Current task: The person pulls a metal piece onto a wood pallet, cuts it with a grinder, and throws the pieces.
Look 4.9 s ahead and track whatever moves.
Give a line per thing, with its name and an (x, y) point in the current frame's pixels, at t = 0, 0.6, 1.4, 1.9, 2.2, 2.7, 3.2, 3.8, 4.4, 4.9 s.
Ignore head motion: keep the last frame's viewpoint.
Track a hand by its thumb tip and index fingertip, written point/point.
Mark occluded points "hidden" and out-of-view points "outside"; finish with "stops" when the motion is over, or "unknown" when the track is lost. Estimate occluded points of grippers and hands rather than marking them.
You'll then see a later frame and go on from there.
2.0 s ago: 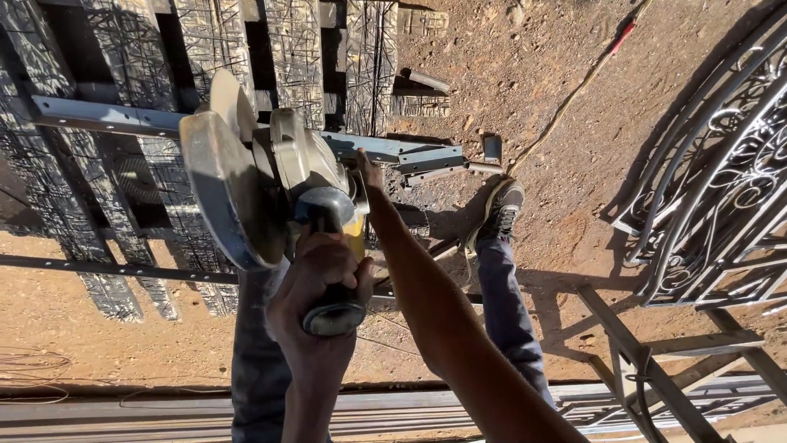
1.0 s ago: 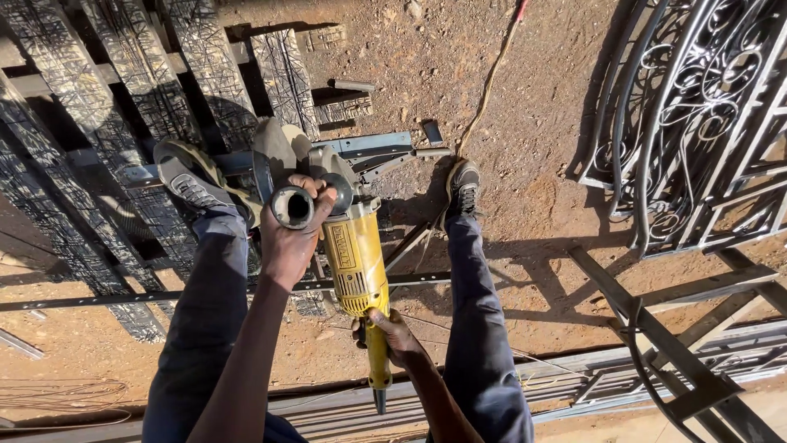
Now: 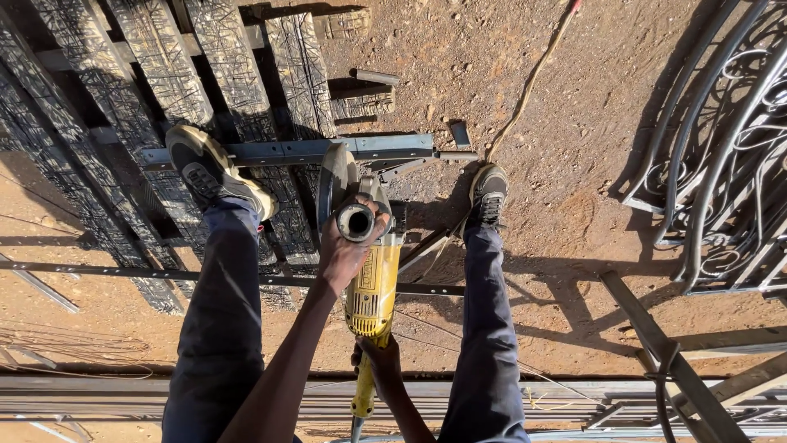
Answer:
yellow angle grinder: (373, 252) (373, 252) (374, 251) (377, 248) (379, 244) (383, 235) (380, 234) (384, 238) (378, 235) (377, 233)
left hand: (386, 225)/(356, 210) (390, 225)/(356, 206) (381, 231)/(347, 212) (386, 226)/(362, 208) (388, 226)/(360, 205) (392, 216)/(361, 193) (390, 214)/(359, 191) (394, 216)/(365, 195) (384, 209)/(368, 202) (392, 203)/(380, 199)
right hand: (356, 339)/(361, 339) (358, 336)/(361, 337) (369, 338)/(371, 333) (368, 332)/(371, 332) (373, 329)/(374, 329) (371, 322)/(372, 320) (374, 319)/(376, 317) (377, 321)/(379, 321) (371, 315)/(377, 314) (366, 310)/(373, 312)

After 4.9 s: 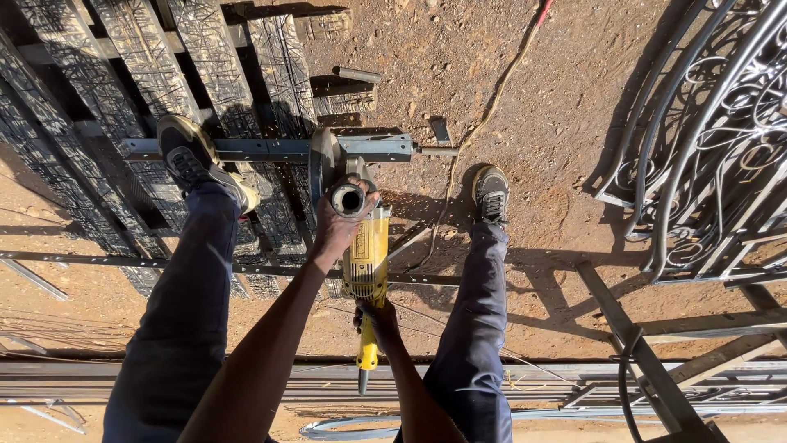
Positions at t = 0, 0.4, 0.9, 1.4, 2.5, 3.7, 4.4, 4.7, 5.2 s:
yellow angle grinder: (364, 228) (365, 229) (363, 230) (366, 228) (354, 213) (193, 225) (178, 244) (290, 227) (339, 235)
left hand: (378, 200)/(366, 196) (371, 201)/(357, 196) (345, 221)/(363, 197) (370, 199)/(350, 179) (370, 165)/(350, 154) (238, 262)/(220, 283) (202, 274)/(185, 291) (261, 227)/(246, 226) (331, 211)/(320, 186)
right hand: (353, 301)/(360, 302) (355, 304)/(360, 305) (356, 307)/(358, 308) (356, 305)/(358, 306) (338, 293)/(344, 297) (328, 199)/(337, 201) (361, 160)/(353, 172) (365, 298)/(346, 291) (350, 329)/(353, 317)

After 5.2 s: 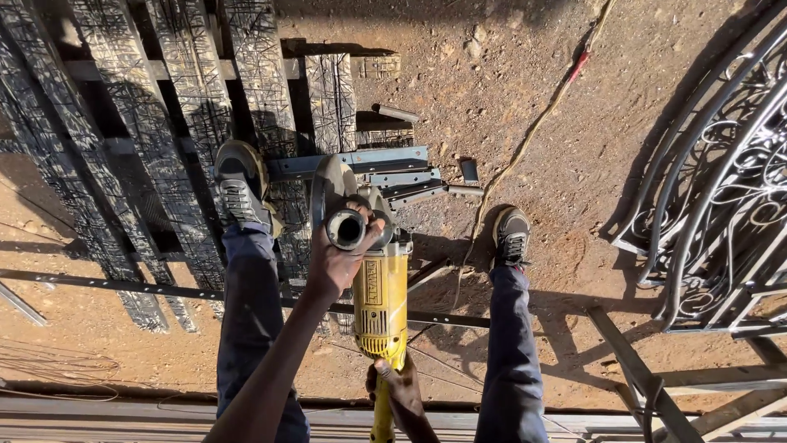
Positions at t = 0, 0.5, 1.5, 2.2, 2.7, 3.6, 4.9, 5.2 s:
yellow angle grinder: (375, 261) (372, 260) (372, 252) (377, 249) (379, 241) stops
left hand: (377, 235)/(367, 209) (387, 228)/(371, 212) (380, 221)/(369, 210) (387, 220)/(366, 195) (386, 220)/(343, 200) (377, 211)/(344, 186) (377, 210)/(364, 188) (376, 198)/(357, 185)
right hand: (378, 362)/(376, 350) (366, 354)/(369, 353) (367, 345)/(372, 344) (378, 337)/(380, 336) (378, 329)/(382, 329) (375, 322)/(379, 319) stops

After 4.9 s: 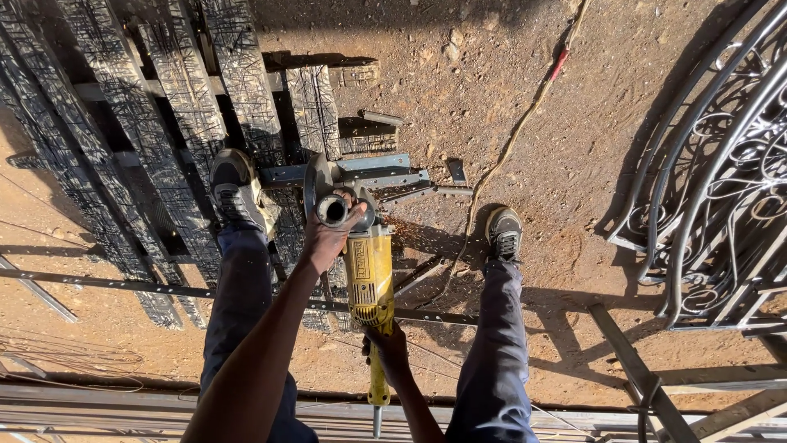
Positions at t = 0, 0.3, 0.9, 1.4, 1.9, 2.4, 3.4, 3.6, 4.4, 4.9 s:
yellow angle grinder: (364, 245) (361, 243) (355, 237) (348, 237) (367, 308) (162, 278) (271, 281) (321, 271) (332, 284) (330, 279)
blue-grey drilled angle iron: (293, 174) (293, 174) (293, 174) (293, 174) (293, 174) (298, 193) (338, 185) stops
left hand: (361, 217)/(348, 196) (357, 207)/(341, 193) (358, 211)/(339, 214) (345, 193)/(327, 195) (364, 297)/(356, 301) (214, 314)/(203, 335) (312, 327)/(291, 346) (297, 298)/(274, 311) (346, 258)/(333, 234) (345, 253)/(333, 230)
right hand: (361, 329)/(367, 327) (358, 327)/(364, 325) (352, 322)/(361, 323) (348, 319)/(356, 319) (380, 388)/(375, 368) (340, 247)/(332, 210) (370, 199)/(364, 207) (392, 311)/(364, 310) (317, 370)/(319, 370) (312, 363)/(315, 360)

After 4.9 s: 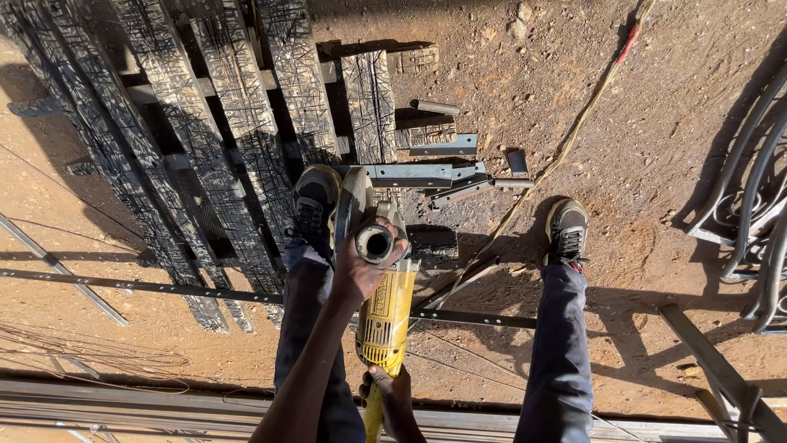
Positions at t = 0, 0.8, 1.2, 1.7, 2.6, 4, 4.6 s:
yellow angle grinder: (386, 276) (387, 268) (389, 261) (388, 258) (392, 264) (392, 251) (393, 252)
left hand: (405, 247)/(391, 222) (400, 237)/(389, 229) (397, 236)/(385, 208) (391, 237)/(382, 214) (399, 240)/(386, 221) (398, 222)/(393, 209) (397, 221)/(393, 210)
right hand: (369, 365)/(370, 362) (373, 360)/(376, 359) (371, 348)/(374, 349) (375, 342)/(375, 341) (380, 354)/(379, 355) (377, 338)/(377, 337) (378, 338)/(379, 337)

